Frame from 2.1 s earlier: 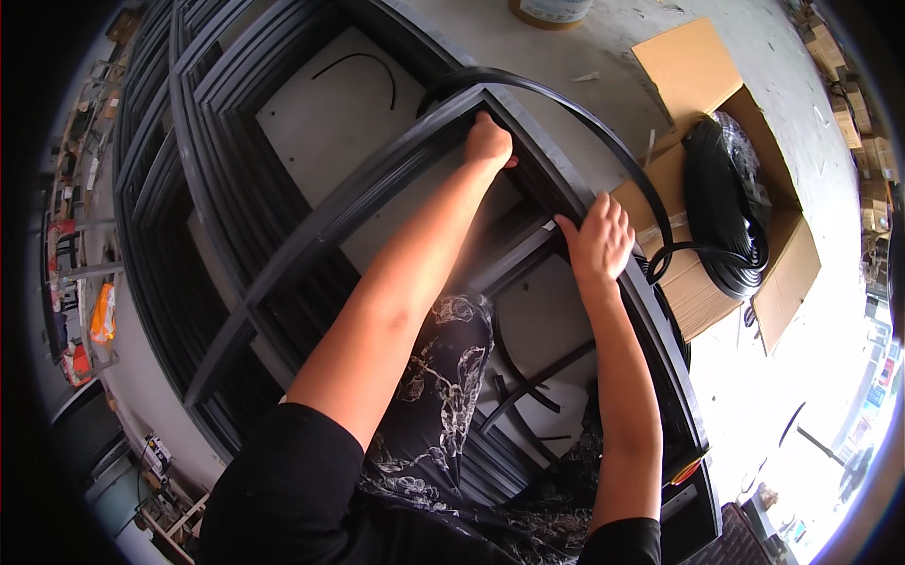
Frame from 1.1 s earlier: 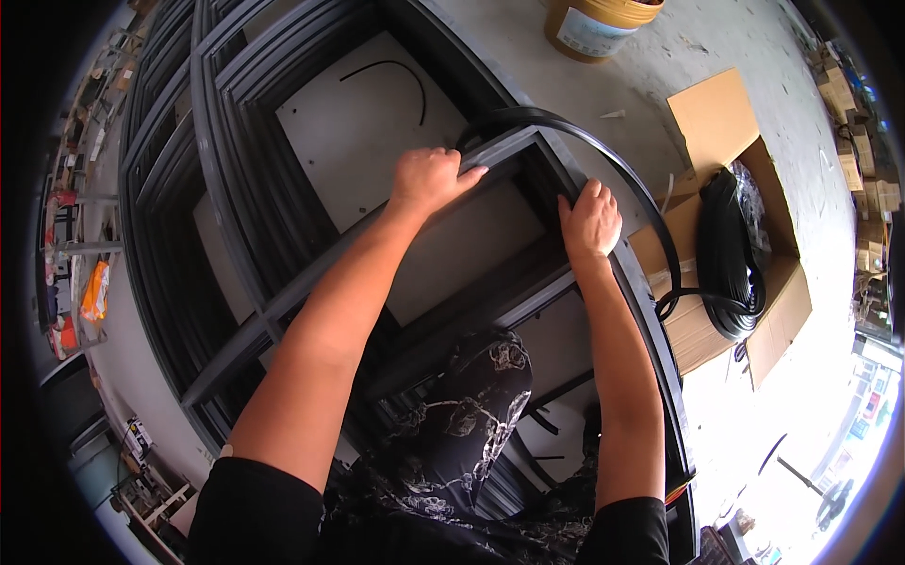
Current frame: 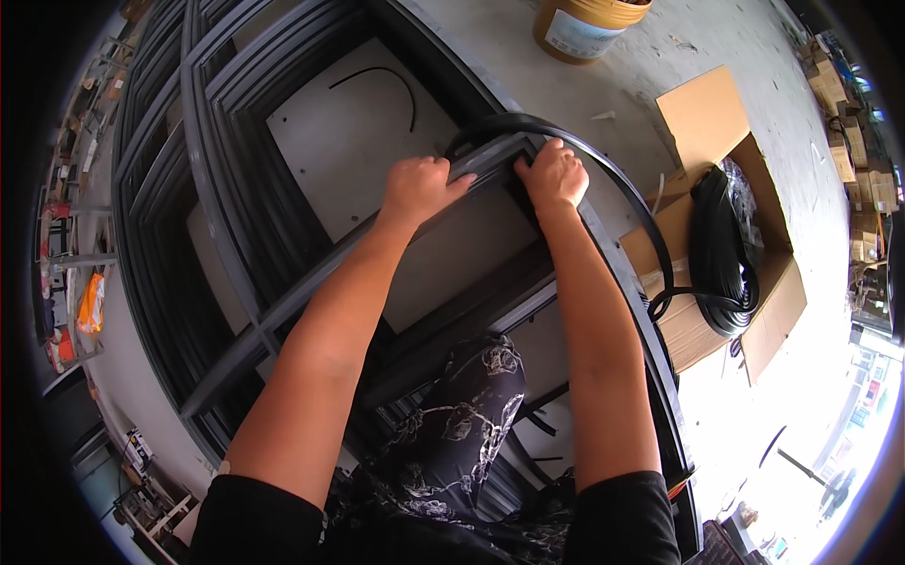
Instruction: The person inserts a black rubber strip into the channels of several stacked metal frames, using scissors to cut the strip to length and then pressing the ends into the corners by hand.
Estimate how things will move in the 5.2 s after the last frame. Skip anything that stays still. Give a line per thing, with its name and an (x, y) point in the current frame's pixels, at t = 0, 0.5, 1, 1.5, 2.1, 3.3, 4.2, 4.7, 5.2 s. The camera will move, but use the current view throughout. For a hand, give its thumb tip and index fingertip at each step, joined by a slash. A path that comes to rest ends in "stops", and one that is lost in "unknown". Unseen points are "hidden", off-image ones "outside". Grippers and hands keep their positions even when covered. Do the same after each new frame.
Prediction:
left hand: (469, 179)/(437, 178) (472, 176)/(436, 177) (472, 175)/(435, 175) (474, 175)/(438, 176) (470, 174)/(435, 174) (466, 168)/(430, 170) (440, 159)/(407, 155) (427, 157)/(400, 147) (429, 163)/(399, 143)
right hand: (520, 160)/(553, 157) (593, 270)/(623, 256) (601, 286)/(629, 266) (613, 304)/(641, 283) (577, 241)/(606, 230) (637, 363)/(664, 355) (500, 415)/(502, 421) (474, 414)/(485, 412) (522, 404)/(520, 402)

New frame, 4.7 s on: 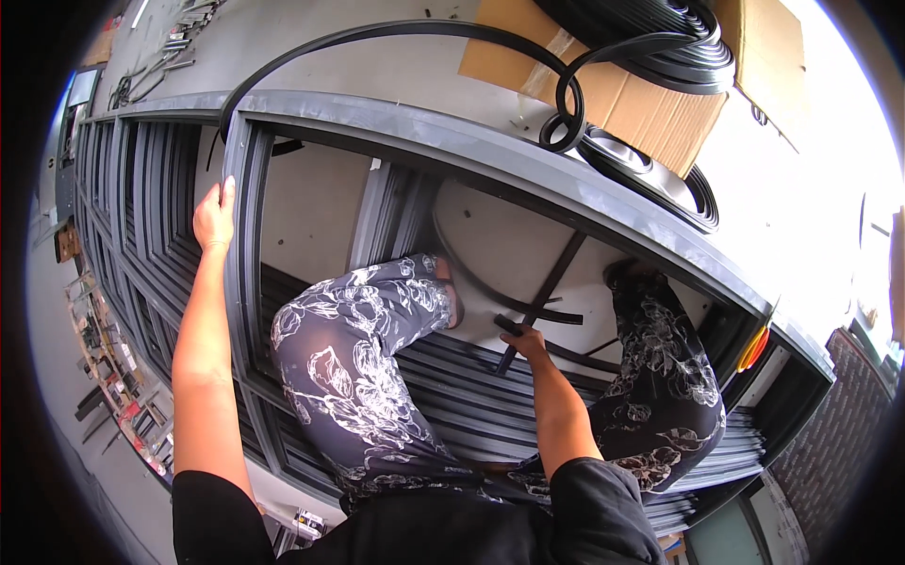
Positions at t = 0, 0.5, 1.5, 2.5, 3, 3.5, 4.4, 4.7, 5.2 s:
yellow-handled scissors: (758, 339) (758, 339) (758, 339) (766, 337) (755, 313) (685, 523) (600, 505) outside (565, 520)
short black rubber strip: (543, 297) (539, 300) (522, 295) outside outside outside (511, 543) outside (500, 445)
left hand: (229, 181)/(221, 188) (239, 180)/(224, 183) (246, 242)/(200, 240) (566, 501)/(582, 480) (627, 546)/(650, 513) (605, 557)/(599, 533) (514, 497)/(535, 494) outside/(572, 561) (539, 444)/(539, 419)
right hand: (498, 338)/(514, 327) (520, 308)/(518, 306) (560, 265)/(564, 270) (750, 336)/(760, 330) (742, 325)/(754, 316) (648, 542)/(676, 502) (570, 504)/(588, 495) (547, 562)/(574, 558) (537, 528)/(549, 501)

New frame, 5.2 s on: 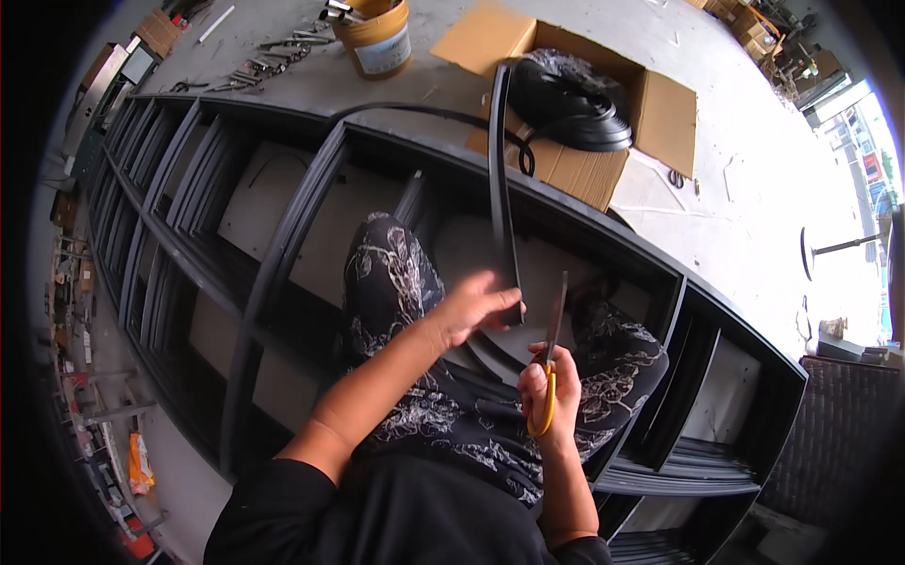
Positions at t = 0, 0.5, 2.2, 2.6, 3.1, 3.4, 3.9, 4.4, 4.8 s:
yellow-handled scissors: (550, 363) (517, 425) (556, 407) (559, 408) (572, 415) (578, 340) (551, 325) (605, 310) (616, 367)
short black rubber strip: (499, 198) (492, 234) (501, 249) (503, 247) (508, 256) (532, 273) (511, 267) (537, 150) (487, 244)
left hand: (518, 290)/(516, 287) (506, 307)/(506, 306) (484, 333)/(473, 326) (486, 335)/(484, 330) (487, 331)/(491, 328) (510, 401)/(509, 386) (466, 156)/(486, 177) (593, 68)/(595, 121) (559, 274)/(535, 246)
right hand: (528, 365)/(533, 352) (494, 415)/(493, 414) (520, 419)/(533, 399) (519, 419)/(534, 400) (543, 426)/(561, 406) (559, 332)/(556, 345) (521, 352)/(532, 326) (583, 321)/(600, 300) (601, 403)/(606, 361)

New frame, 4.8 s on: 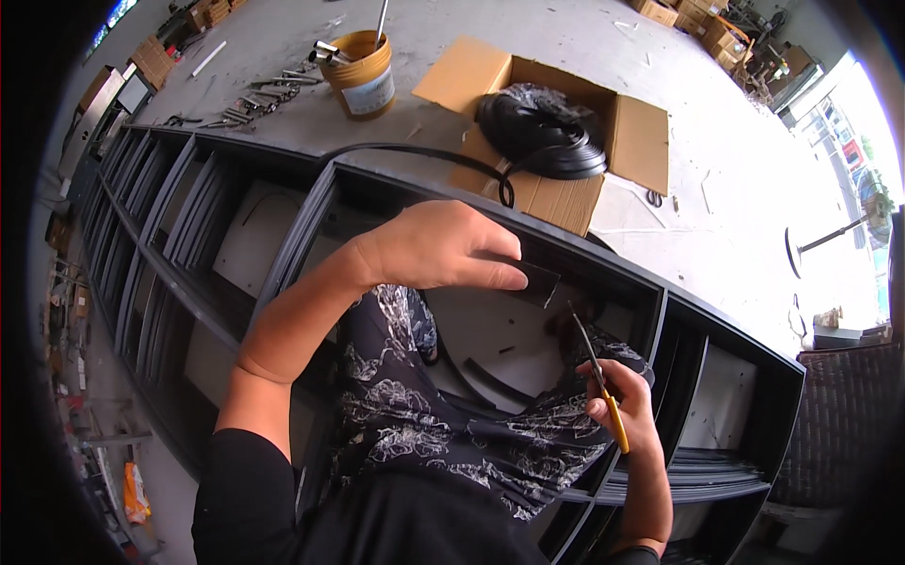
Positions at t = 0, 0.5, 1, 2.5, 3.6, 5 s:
yellow-handled scissors: (602, 384) (541, 377) (536, 375) (582, 406) (554, 379) (547, 388)
short black rubber strip: (460, 268) (419, 300) (425, 304) (411, 325) (405, 316) (427, 343)
left hand: (522, 289)/(503, 269) (495, 320)/(474, 315) (503, 319)/(482, 314) (477, 364)/(457, 350) (510, 298)/(509, 288) (495, 308)/(502, 332)
right hand: (580, 407)/(584, 371) (524, 397)/(517, 357) (512, 386)/(507, 360) (567, 444)/(579, 400) (517, 393)/(550, 367) (514, 399)/(544, 375)

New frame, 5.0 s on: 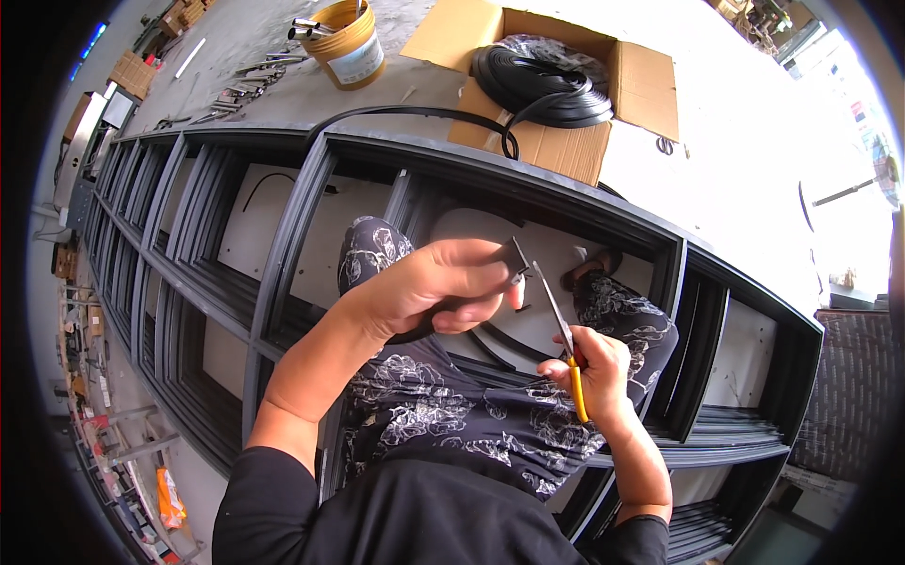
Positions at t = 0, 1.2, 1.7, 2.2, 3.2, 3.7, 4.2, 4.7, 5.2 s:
yellow-handled scissors: (570, 353) (614, 461) hidden hidden hidden hidden hidden hidden hidden
short black rubber strip: (431, 314) (452, 283) (307, 227) (285, 221) (313, 244) (315, 248) stops
left hand: (508, 266)/(517, 294) (512, 251)/(520, 252) (308, 157)/(328, 146) (300, 147)/(294, 144) (329, 167)/(311, 157) (327, 167)/(310, 161) (329, 171)/(311, 160) (332, 164)/(314, 168) (334, 164)/(313, 164)
right hand: (534, 368)/(566, 338) (623, 437)/(644, 428) (320, 276)/(339, 228) (299, 198)/(288, 216) (321, 213)/(313, 228) (320, 212)/(313, 228) (326, 194)/(320, 209) (317, 216)/(315, 222) (283, 314)/(284, 320)

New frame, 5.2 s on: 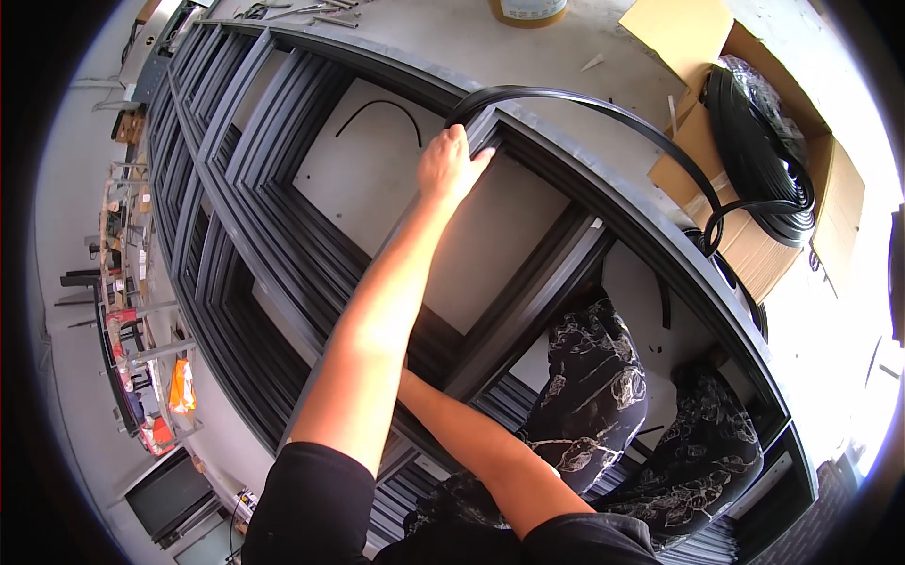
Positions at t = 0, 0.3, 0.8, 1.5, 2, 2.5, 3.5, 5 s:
short black rubber strip: (440, 262) (441, 261) (422, 264) (447, 245) (440, 257) (439, 251) (427, 259) (427, 253)
left hand: (493, 152)/(461, 139) (477, 167)/(448, 157) (458, 191)/(426, 186) (449, 214)/(418, 201) (452, 209)/(417, 205) (427, 242)/(395, 236) (407, 268)/(378, 264) (363, 329)/(349, 308)
right hand: (372, 319)/(370, 317) (376, 326)/(370, 311) (369, 338)/(373, 322) (378, 324)/(377, 324) (374, 340)/(373, 340) (375, 343)/(374, 348) (366, 362)/(372, 353) (412, 368)/(419, 364)

